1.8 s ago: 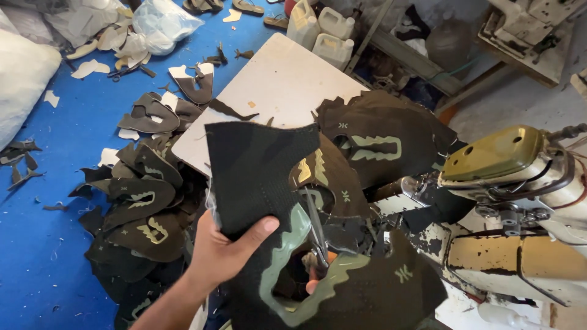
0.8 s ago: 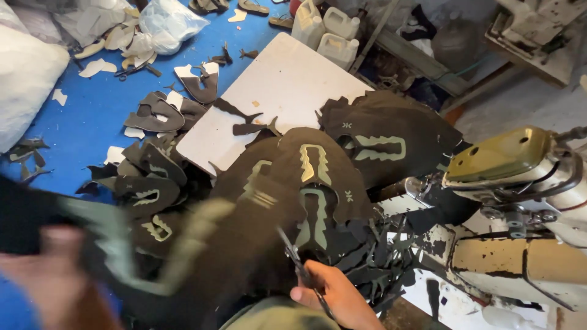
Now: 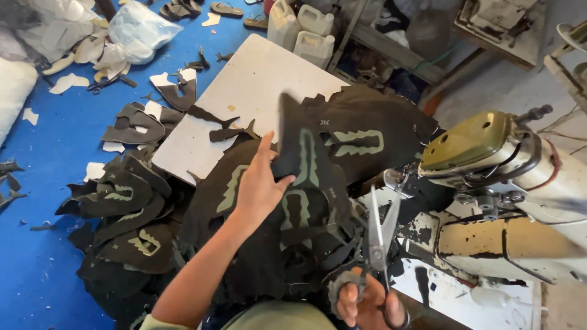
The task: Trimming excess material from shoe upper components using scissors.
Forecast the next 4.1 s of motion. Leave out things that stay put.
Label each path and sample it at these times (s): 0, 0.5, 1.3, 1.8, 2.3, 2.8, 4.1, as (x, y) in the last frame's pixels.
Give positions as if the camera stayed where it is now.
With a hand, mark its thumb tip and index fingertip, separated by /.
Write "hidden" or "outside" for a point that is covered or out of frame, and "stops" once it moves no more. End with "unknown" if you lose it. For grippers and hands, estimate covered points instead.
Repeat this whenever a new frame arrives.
metal scissors: (376, 257) (320, 252) (311, 241) (318, 240) (322, 240) (306, 254) (297, 258)
black shoe upper with green trim: (307, 160) (236, 181) (243, 185) (234, 184) (261, 201) (243, 196) (250, 213)
left hand: (293, 180)/(266, 136) (230, 200)/(230, 181) (259, 234)/(259, 213) (258, 228)/(253, 207) (278, 244)/(278, 231) (246, 226)/(244, 204) (246, 228)/(243, 202)
right hand: (380, 288)/(350, 278) (332, 291)/(318, 289) (298, 288)/(299, 249) unknown

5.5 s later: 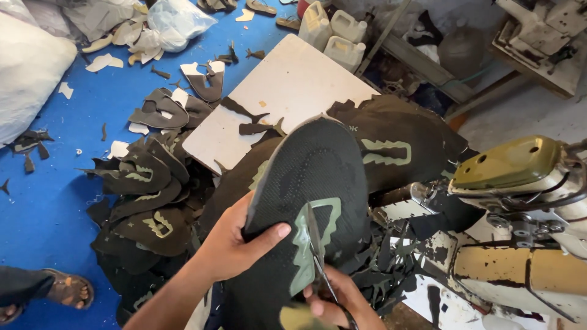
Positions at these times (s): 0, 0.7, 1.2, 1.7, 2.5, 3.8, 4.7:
metal scissors: (318, 259) (318, 258) (329, 234) (323, 255) (318, 246) (332, 258) (324, 264)
black shoe upper with green trim: (307, 220) (304, 221) (318, 218) (310, 229) (305, 226) (322, 234) (314, 239)
left hand: (282, 229)/(287, 197) (284, 229)/(288, 192) (297, 237)/(294, 207) (290, 226)/(290, 197) (287, 221)/(287, 198) (286, 227)/(291, 188) (280, 237)/(286, 200)
right hand: (313, 304)/(304, 282) (306, 296)/(302, 279) (320, 301)/(310, 259) (315, 296)/(300, 262) (316, 294)/(301, 245) (340, 296)/(324, 248) (335, 316)/(323, 252)

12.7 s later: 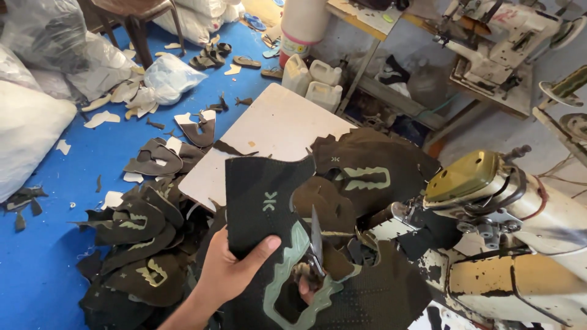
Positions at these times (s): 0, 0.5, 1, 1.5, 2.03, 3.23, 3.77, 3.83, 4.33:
metal scissors: hidden hidden (284, 230) (363, 269) (333, 274) hidden (313, 263) (320, 264) (307, 270)
black shoe upper with green trim: (298, 266) (289, 266) (225, 244) (139, 212) stops
black shoe upper with green trim: hidden hidden (301, 232) (301, 232) (265, 191) (258, 191) (268, 203) (276, 207) (277, 208)
left hand: (273, 241)/(271, 231) (269, 236)/(270, 221) (198, 227)/(182, 206) (231, 209)/(211, 207) (245, 218)/(239, 192) (274, 241)/(270, 230) (269, 242)/(266, 225) (273, 247)/(270, 228) (251, 224)/(253, 212)

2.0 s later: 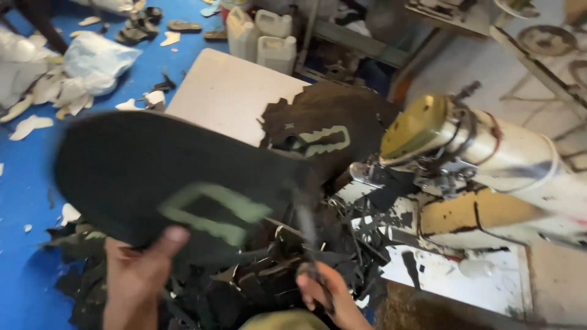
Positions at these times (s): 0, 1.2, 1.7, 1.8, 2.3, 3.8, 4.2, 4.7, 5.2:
metal scissors: (310, 252) hidden (294, 242) (301, 241) (282, 255) (272, 265) (278, 263) (275, 266) (277, 238)
black shoe upper with green trim: (197, 197) (196, 196) (210, 206) (221, 209) (220, 211) (227, 230) (224, 229) (228, 242) (233, 230)
left hand: (188, 229)/(177, 201) (230, 243)/(225, 231) (224, 245)/(220, 226) (230, 249)/(225, 229) (199, 232)/(202, 217) (218, 253)/(216, 224) (216, 249)/(213, 225) (218, 248)/(211, 216) (223, 253)/(214, 224)

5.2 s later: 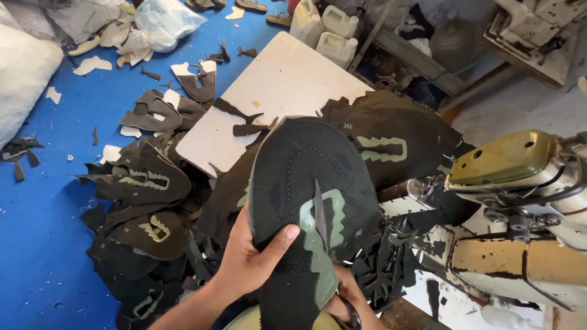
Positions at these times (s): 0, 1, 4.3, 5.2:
metal scissors: (323, 229) (316, 245) (319, 213) (321, 234)
black shoe upper with green trim: (312, 211) (301, 225) (313, 218) (322, 224)
left hand: (290, 230)/(284, 199) (283, 219)/(278, 202) unknown
right hand: (315, 298)/(308, 263) (324, 296)/(299, 250) outside/(303, 302) (359, 300)/(332, 253)

